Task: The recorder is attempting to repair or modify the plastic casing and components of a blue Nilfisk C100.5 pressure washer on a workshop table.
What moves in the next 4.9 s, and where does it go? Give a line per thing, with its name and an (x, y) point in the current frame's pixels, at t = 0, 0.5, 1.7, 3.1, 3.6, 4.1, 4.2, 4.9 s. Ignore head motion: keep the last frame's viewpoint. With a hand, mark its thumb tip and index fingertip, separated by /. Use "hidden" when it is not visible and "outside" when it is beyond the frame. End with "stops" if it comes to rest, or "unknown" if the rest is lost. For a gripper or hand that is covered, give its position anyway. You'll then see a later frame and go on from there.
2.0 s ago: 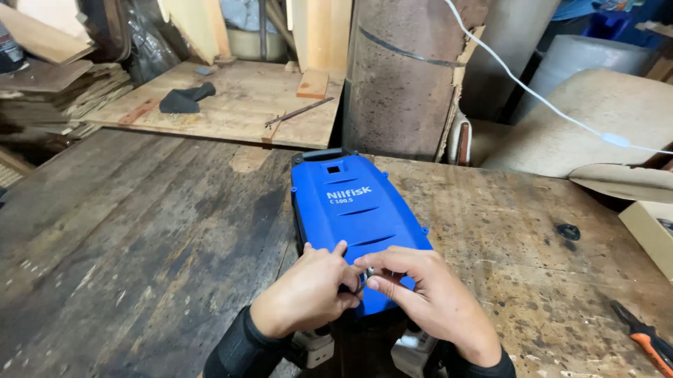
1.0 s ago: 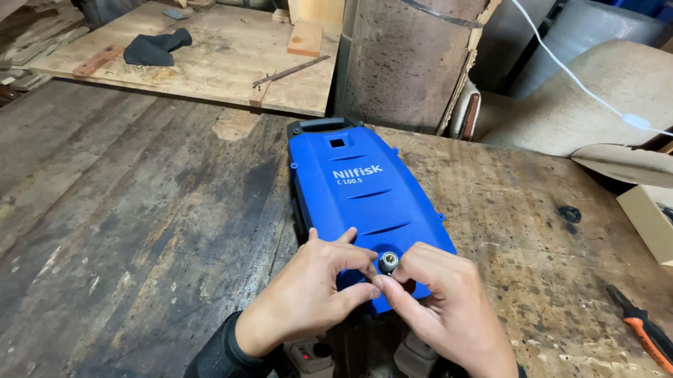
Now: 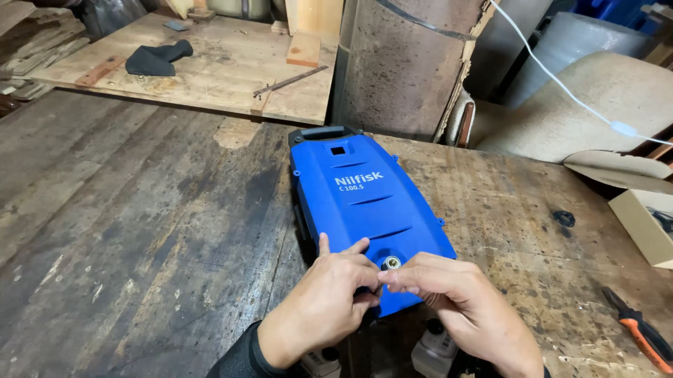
small metal hex key: (381, 280) (388, 295) (383, 275) hidden hidden hidden hidden hidden
right hand: (426, 300)/(388, 278) (391, 304)/(389, 287) (387, 286)/(382, 258) unknown

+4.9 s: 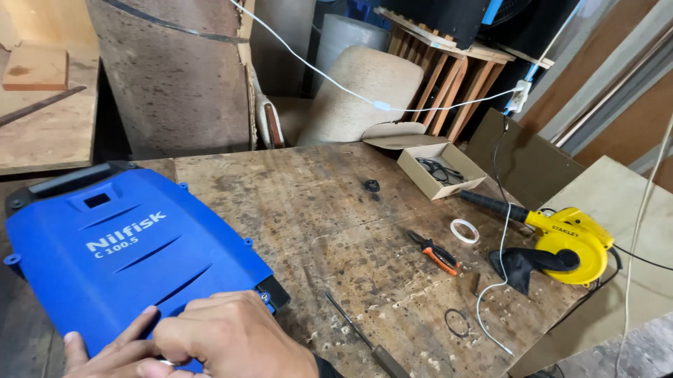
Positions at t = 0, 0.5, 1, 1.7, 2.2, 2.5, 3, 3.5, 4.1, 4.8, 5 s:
small metal hex key: hidden (195, 339) (190, 343) (188, 332) (186, 323) (175, 335) (175, 336) (182, 342) (190, 350) (186, 340) (185, 338)
left hand: (163, 371)/(174, 344) (180, 370)/(188, 353) (175, 375)/(180, 359) (177, 371)/(179, 369) (182, 373)/(174, 372) (184, 366)/(171, 374) (181, 371)/(181, 363) (175, 370)/(183, 345) (172, 376)/(188, 356) outside/(181, 354) (174, 367)/(175, 368)
right hand: (152, 373)/(189, 360) (173, 369)/(178, 337) (193, 362)/(189, 335) (165, 308)/(195, 326) (196, 331)/(181, 308) (177, 345)/(164, 323) (168, 351)/(172, 325) (156, 334)/(193, 341) (185, 369)/(172, 344) (146, 349)/(182, 342) (150, 327)/(187, 337)

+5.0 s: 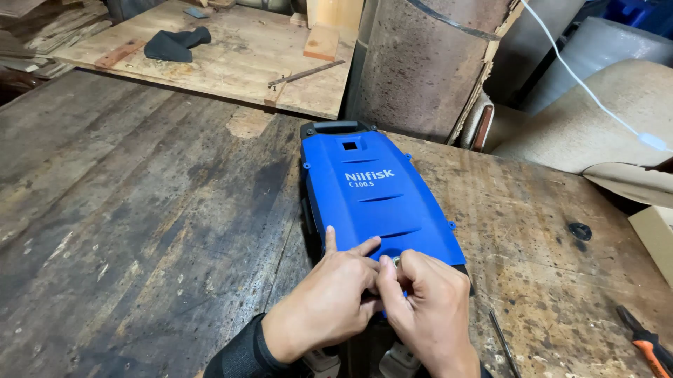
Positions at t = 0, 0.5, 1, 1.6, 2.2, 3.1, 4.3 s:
left hand: (374, 301)/(374, 302) (375, 309)/(374, 306) (375, 310)/(374, 305) (374, 301)/(379, 293) (373, 308)/(391, 298) (364, 303)/(381, 298) (373, 310)/(373, 308)
right hand: (381, 261)/(403, 285) (400, 285)/(393, 258) (393, 291)/(395, 268) (381, 276)/(406, 296) (400, 310)/(389, 285) (378, 277)/(398, 288) (400, 288)/(392, 269)

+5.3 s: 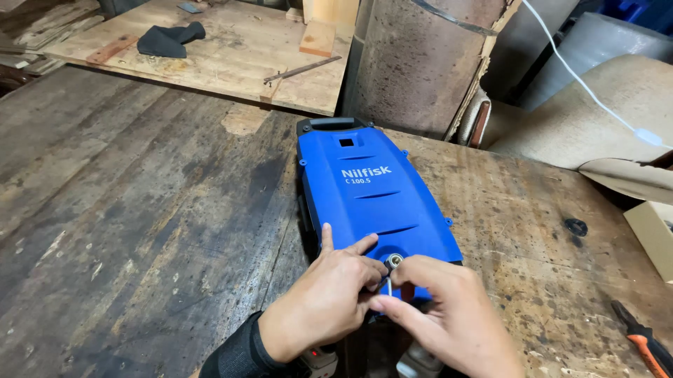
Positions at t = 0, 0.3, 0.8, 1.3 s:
left hand: (371, 302)/(377, 289) (372, 306)/(378, 297) (380, 304)/(391, 284) (363, 299)/(373, 294)
right hand: (384, 298)/(403, 287) (390, 310)/(383, 285) (378, 298)/(389, 282) (374, 267)/(397, 280)

